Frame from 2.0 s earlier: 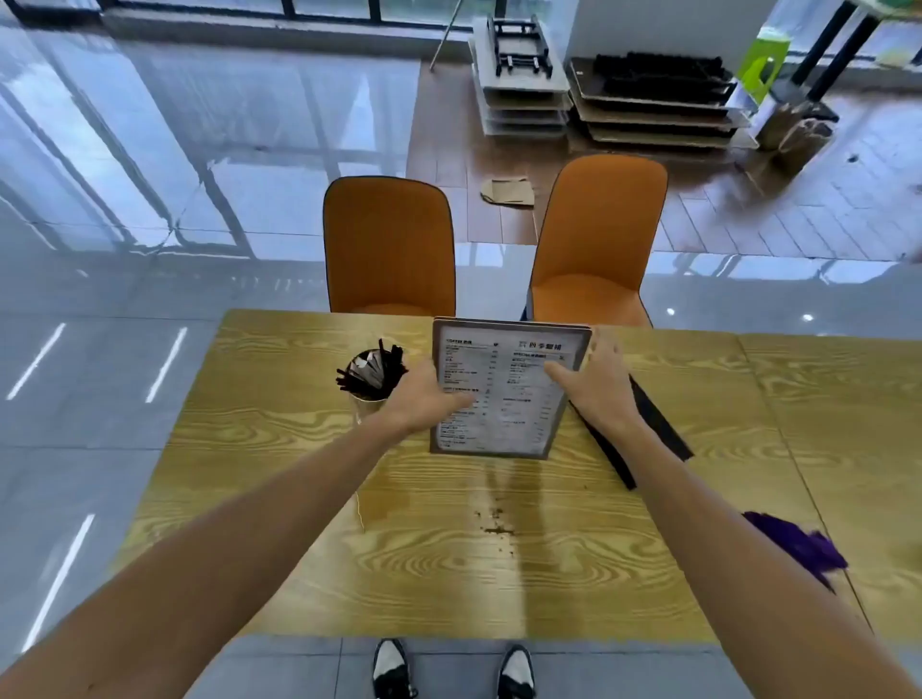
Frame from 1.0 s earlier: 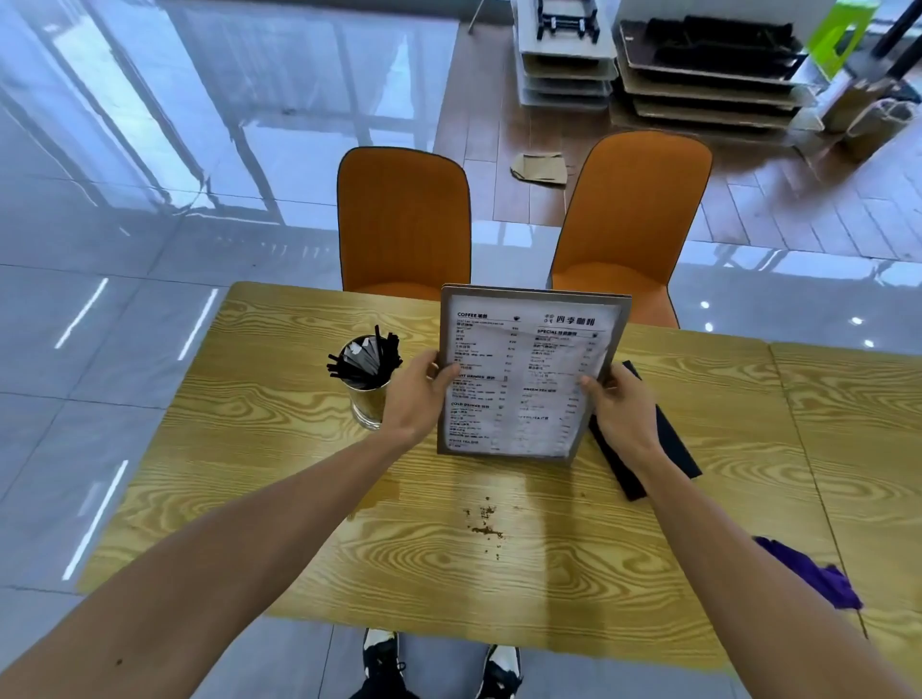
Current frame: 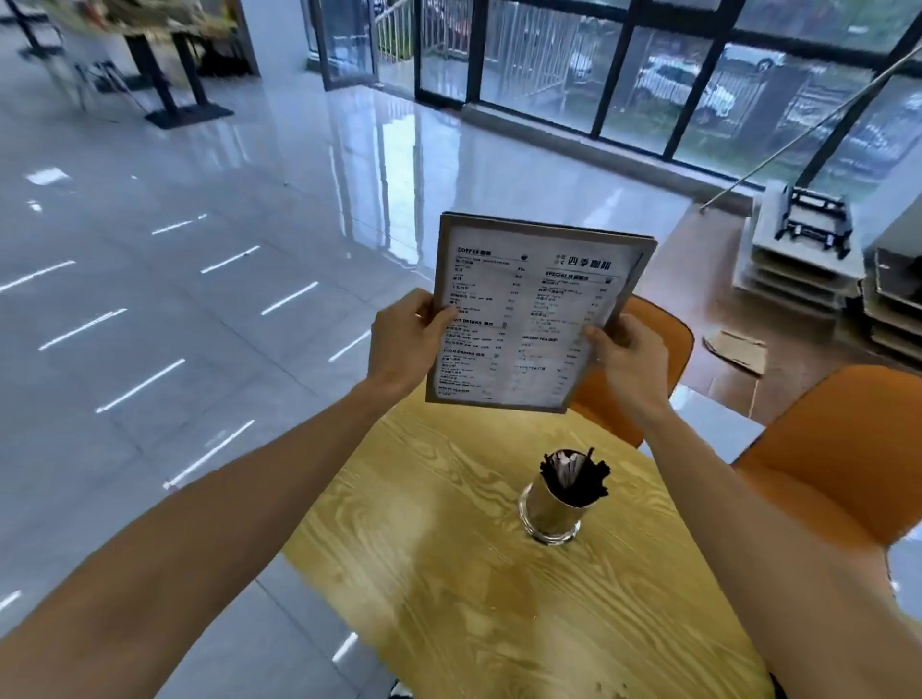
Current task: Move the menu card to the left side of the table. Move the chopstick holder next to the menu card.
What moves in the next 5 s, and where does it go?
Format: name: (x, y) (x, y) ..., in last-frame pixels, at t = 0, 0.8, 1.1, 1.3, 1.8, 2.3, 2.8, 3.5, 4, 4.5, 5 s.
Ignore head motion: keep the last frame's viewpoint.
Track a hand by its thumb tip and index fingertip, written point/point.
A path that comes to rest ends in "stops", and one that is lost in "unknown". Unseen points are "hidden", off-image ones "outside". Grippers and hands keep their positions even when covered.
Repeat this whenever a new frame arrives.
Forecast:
framed menu card: (524, 314) (465, 370) (457, 357) (458, 351) stops
metal chopstick holder: (562, 497) (562, 497) (562, 497) (562, 497) (562, 497) (562, 497) (562, 496) (490, 455) (396, 438) (390, 435) (379, 434)
left hand: (453, 308)/(444, 314) (416, 364)/(409, 370) (413, 355)/(407, 362) (414, 349)/(409, 357) (432, 365)/(414, 365) (519, 458)/(517, 411) (564, 516)/(549, 461) (497, 464)/(471, 428) (389, 437)/(372, 412) (378, 425)/(358, 411) (462, 480)/(447, 454)
right hand: (590, 328)/(590, 323) (507, 361)/(504, 360) (496, 341)/(494, 344) (497, 332)/(495, 335) (502, 353)/(514, 339) (605, 417)/(618, 385) (566, 529)/(592, 476) (479, 470)/(503, 431) (381, 446)/(399, 406) (374, 434)/(394, 404) (484, 478)/(500, 452)

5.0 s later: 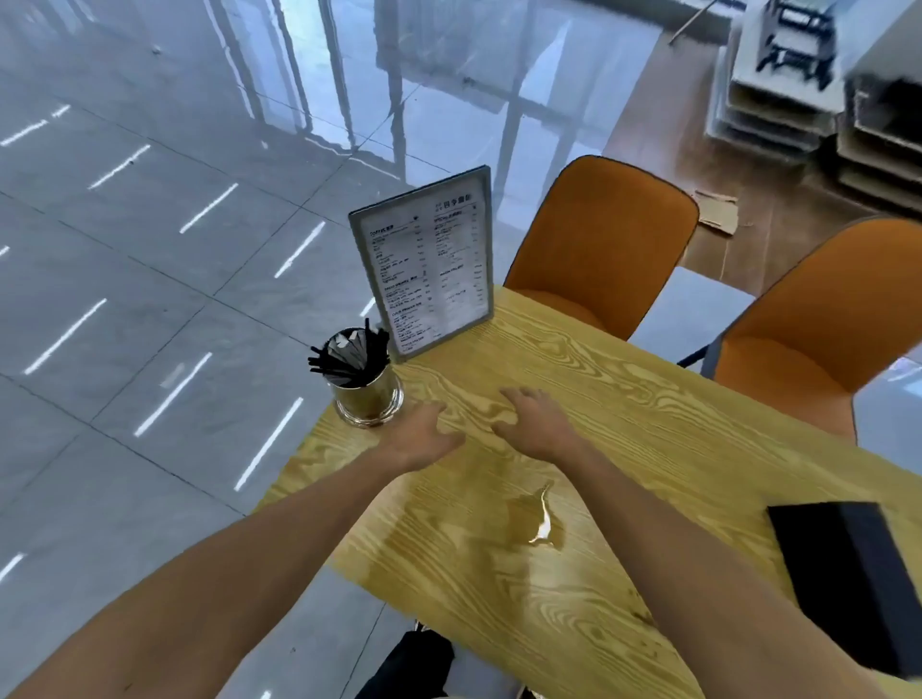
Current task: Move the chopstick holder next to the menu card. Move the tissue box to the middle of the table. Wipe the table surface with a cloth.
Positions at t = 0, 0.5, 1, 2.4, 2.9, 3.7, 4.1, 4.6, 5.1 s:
black tissue box: (847, 579) (847, 579) (847, 579) (850, 570) (867, 566) (857, 570) stops
purple cloth: hidden outside outside outside outside outside outside (824, 651) (605, 626)
left hand: (469, 432)/(443, 400) (707, 506)/(676, 451) (902, 647)/(864, 576) (890, 590)/(864, 538) outside outside outside (843, 636)/(785, 627) (593, 647)/(546, 665)
right hand: (491, 421)/(502, 385) (750, 509)/(773, 471) outside (896, 654)/(905, 652) outside outside outside outside (645, 575)/(636, 586)

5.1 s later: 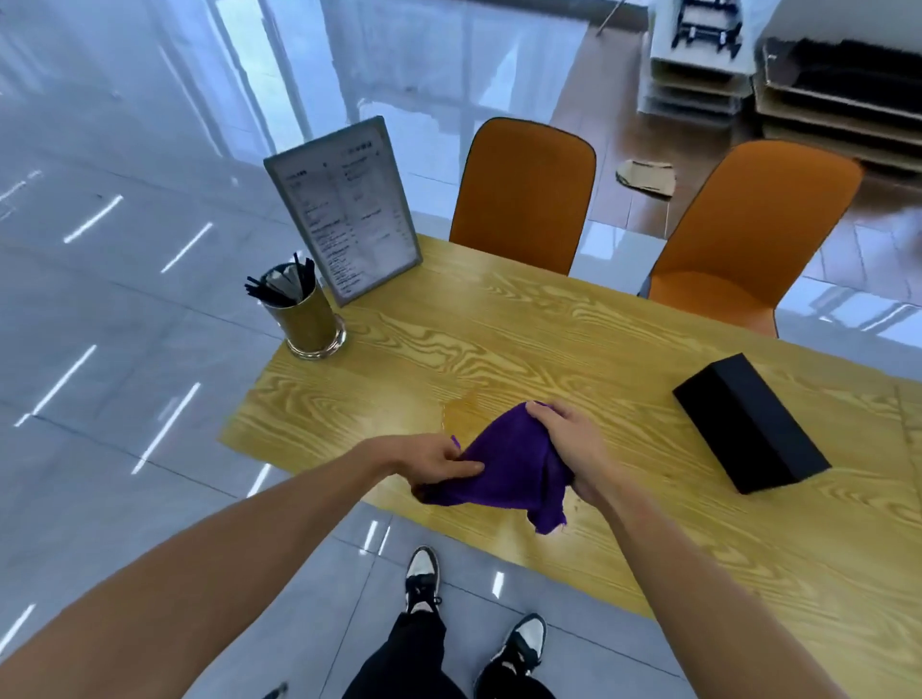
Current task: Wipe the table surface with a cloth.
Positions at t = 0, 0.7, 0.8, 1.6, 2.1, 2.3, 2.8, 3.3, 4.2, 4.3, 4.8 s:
purple cloth: (511, 467) (464, 466) (462, 469) (458, 435) (465, 363) (464, 351) (461, 404) (444, 396) (454, 428) (452, 444) (462, 381)
left hand: (487, 463)/(452, 485) (429, 449)/(428, 444) (425, 455)/(428, 444) (441, 457)/(423, 429) (450, 385)/(441, 355) (455, 373)/(449, 343) (449, 426)/(446, 404) (434, 423)/(426, 392) (446, 450)/(443, 427) (445, 468)/(442, 443) (453, 398)/(448, 375)
right hand: (527, 407)/(525, 421) (507, 472)/(521, 471) (500, 493)/(514, 471) (457, 470)/(486, 447) (462, 391)/(483, 362) (465, 377)/(475, 349) (464, 444)/(470, 412) (446, 428)/(451, 398) (461, 459)/(469, 438) (459, 473)/(468, 452) (465, 411)/(475, 389)

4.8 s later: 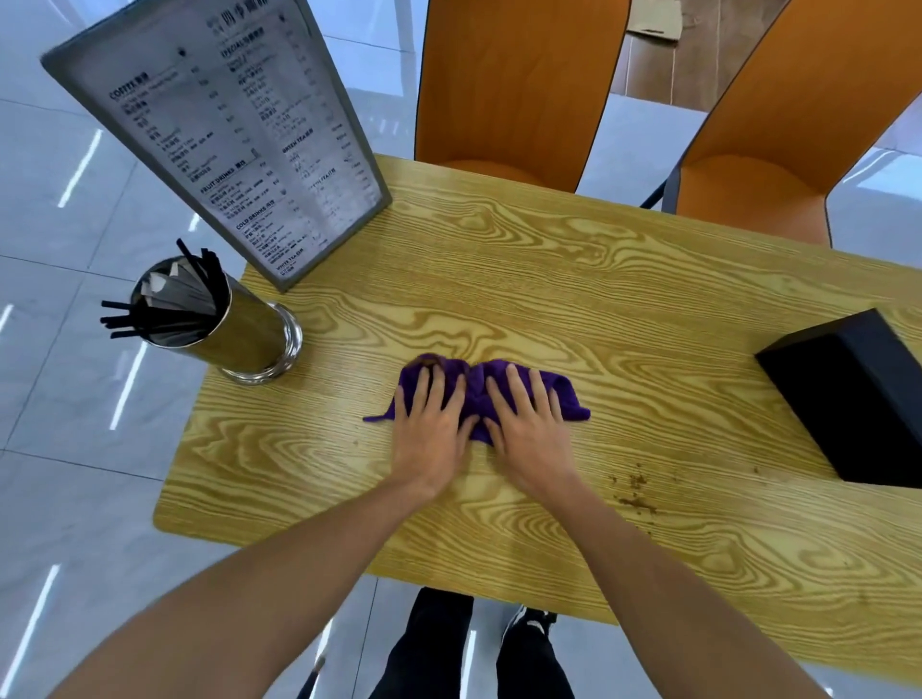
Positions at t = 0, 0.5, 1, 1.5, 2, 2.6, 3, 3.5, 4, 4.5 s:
purple cloth: (483, 393) (480, 380) (566, 445) (648, 515) (757, 562) (698, 448) (710, 468) (787, 549) (693, 488) (661, 461)
left hand: (472, 415)/(458, 377) (470, 395)/(453, 373) (563, 453)/(539, 467) (650, 544)/(623, 530) (751, 596)/(741, 575) (694, 456)/(678, 445) (702, 485)/(691, 485) (799, 575)/(780, 581) (675, 473)/(658, 468) (648, 476)/(649, 434)
right hand: (490, 426)/(496, 389) (489, 396)/(482, 366) (581, 447)/(567, 431) (669, 537)/(640, 503) (797, 592)/(764, 557) (720, 457)/(697, 425) (733, 475)/(704, 448) (811, 559)/(777, 536) (709, 453)/(721, 440) (684, 449)/(673, 422)

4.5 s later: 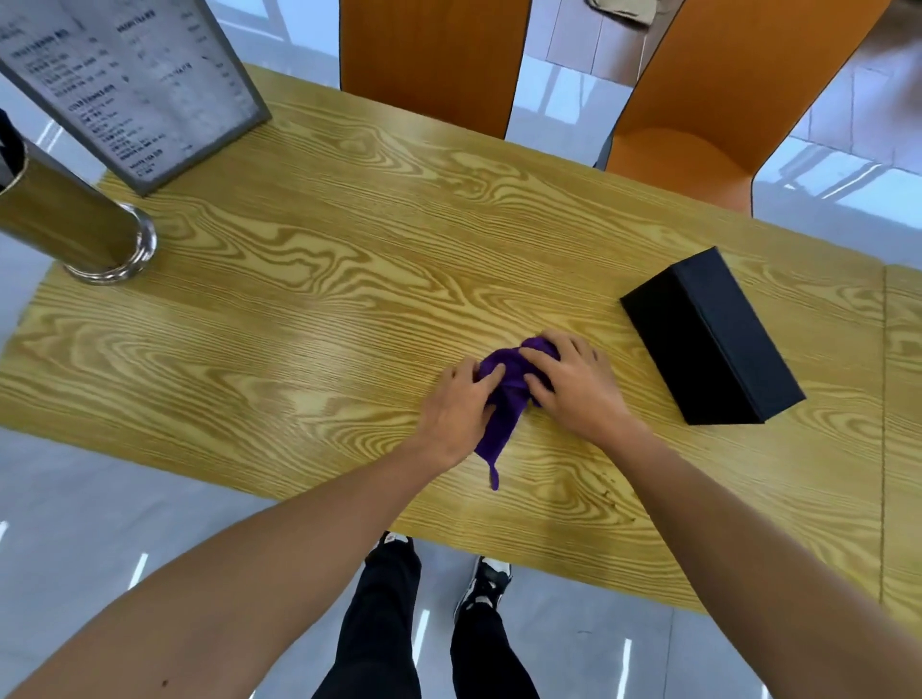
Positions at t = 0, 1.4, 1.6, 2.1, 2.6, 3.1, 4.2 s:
purple cloth: (507, 389) (488, 428) (540, 443) (634, 506) (719, 558) (768, 581) (770, 533)
left hand: (491, 401)/(499, 362) (474, 460)/(468, 413) (523, 466)/(525, 426) (618, 526)/(622, 486) (691, 564)/(711, 538) (749, 586)/(763, 544) (759, 530)/(767, 500)
right hand: (528, 377)/(527, 353) (509, 413)/(493, 383) (563, 425)/(545, 398) (658, 496)/(643, 467) (743, 569)/(739, 538) (780, 590)/(784, 571) (793, 534)/(791, 516)

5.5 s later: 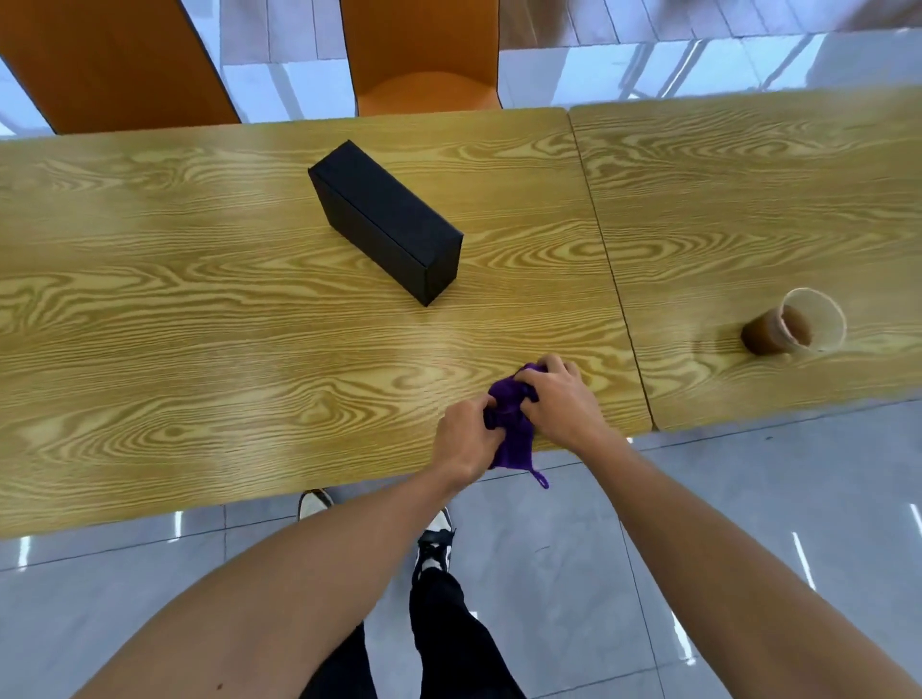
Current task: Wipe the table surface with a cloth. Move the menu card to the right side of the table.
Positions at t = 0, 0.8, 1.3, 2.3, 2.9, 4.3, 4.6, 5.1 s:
framed menu card: outside outside outside outside outside (159, 204) (241, 212) (332, 243)
purple cloth: (513, 418) (571, 422) (535, 416) hidden hidden hidden hidden (409, 362)
left hand: (499, 433)/(507, 414) (541, 421)/(538, 385) (520, 434)/(523, 403) outside outside outside outside (21, 174)/(21, 165)
right hand: (527, 399)/(518, 377) (585, 403)/(605, 392) (544, 411)/(575, 385) outside outside outside (10, 125)/(29, 107) (184, 179)/(202, 166)

